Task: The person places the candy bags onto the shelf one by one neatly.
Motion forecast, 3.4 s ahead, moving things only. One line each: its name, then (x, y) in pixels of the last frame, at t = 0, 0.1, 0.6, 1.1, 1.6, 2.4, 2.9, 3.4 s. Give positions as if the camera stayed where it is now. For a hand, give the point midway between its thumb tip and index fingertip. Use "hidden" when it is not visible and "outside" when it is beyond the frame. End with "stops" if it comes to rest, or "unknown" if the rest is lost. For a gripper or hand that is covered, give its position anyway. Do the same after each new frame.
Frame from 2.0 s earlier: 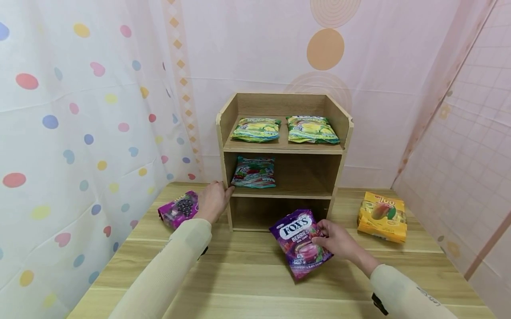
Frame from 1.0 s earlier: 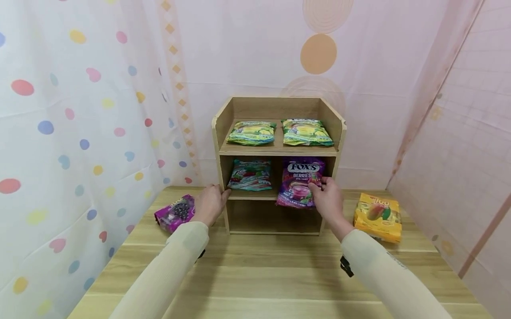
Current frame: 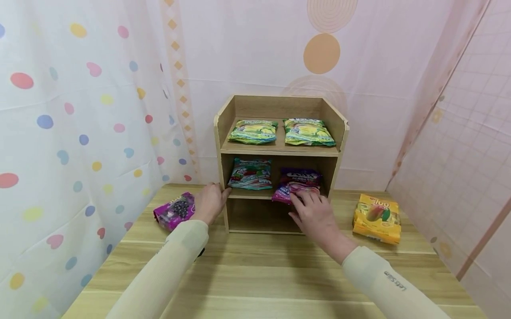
purple Fox's berries candy bag: (297, 186) (297, 186) (299, 180) (300, 180) (300, 179) stops
right hand: (279, 201) (280, 201) (286, 197) (284, 203) (283, 204) (280, 204) (296, 210) unknown

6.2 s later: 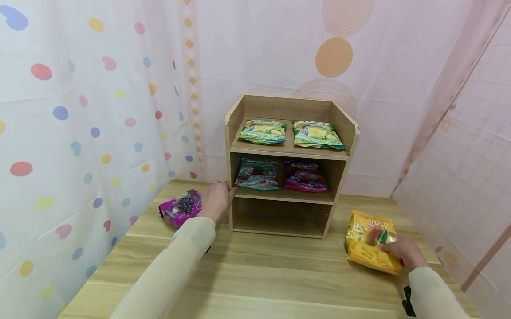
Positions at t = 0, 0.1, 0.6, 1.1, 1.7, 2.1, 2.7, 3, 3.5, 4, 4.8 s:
yellow mango candy bag: (373, 241) (371, 241) (366, 239) (364, 238) (362, 236) (363, 233) (362, 239) (350, 239) (328, 239) (311, 241) (302, 229)
right hand: (372, 248) (371, 248) (366, 244) (364, 244) (360, 239) (361, 234) (359, 238) (349, 238) (328, 239) (311, 239) (307, 227)

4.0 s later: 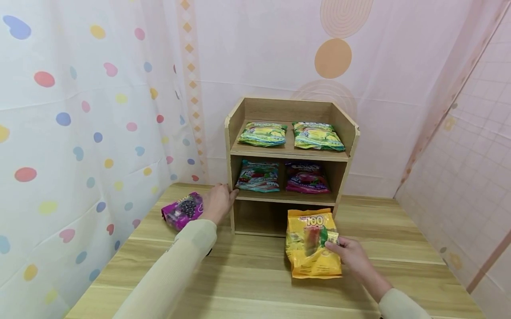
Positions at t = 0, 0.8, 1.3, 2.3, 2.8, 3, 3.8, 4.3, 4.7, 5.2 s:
yellow mango candy bag: (313, 243) (303, 231) (302, 232) (302, 227) (303, 221) stops
right hand: (313, 241) (309, 229) (302, 236) (294, 247) (290, 235) (291, 233) (287, 249) (287, 247) (289, 243) (287, 242)

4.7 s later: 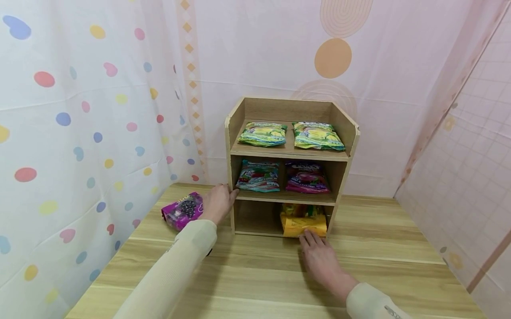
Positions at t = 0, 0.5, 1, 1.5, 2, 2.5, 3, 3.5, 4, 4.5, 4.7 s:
right hand: (289, 243) (287, 242) (281, 240) (281, 242) (283, 243) (288, 237) (299, 227) (311, 217) (321, 209) (326, 198) (325, 197)

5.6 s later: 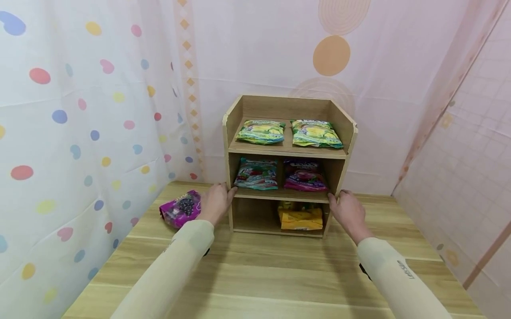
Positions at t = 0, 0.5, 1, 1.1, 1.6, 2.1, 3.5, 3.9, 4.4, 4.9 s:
purple blackcurrant candy bag: (182, 208) (182, 208) (187, 206) (188, 206) (188, 207) (193, 212) (195, 233) stops
left hand: (221, 191) (220, 189) (200, 206) (194, 209) (195, 219) (189, 227) (170, 224) (172, 223) (173, 225) (176, 226)

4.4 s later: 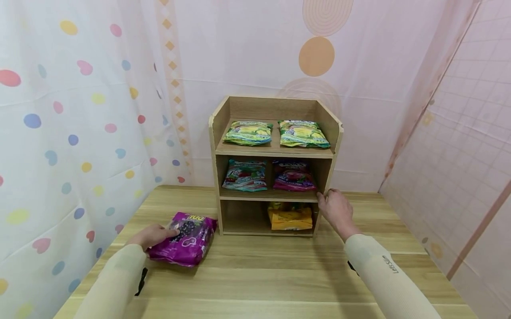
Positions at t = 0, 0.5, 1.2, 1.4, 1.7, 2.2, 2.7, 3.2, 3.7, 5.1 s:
purple blackcurrant candy bag: (184, 238) (185, 240) (185, 240) (184, 240) (183, 242) (178, 247) (198, 254) (225, 250) (237, 238) (244, 235)
left hand: (161, 230) (163, 232) (165, 231) (163, 230) (161, 230) (158, 235) (179, 239) (202, 233) (212, 228) (231, 249)

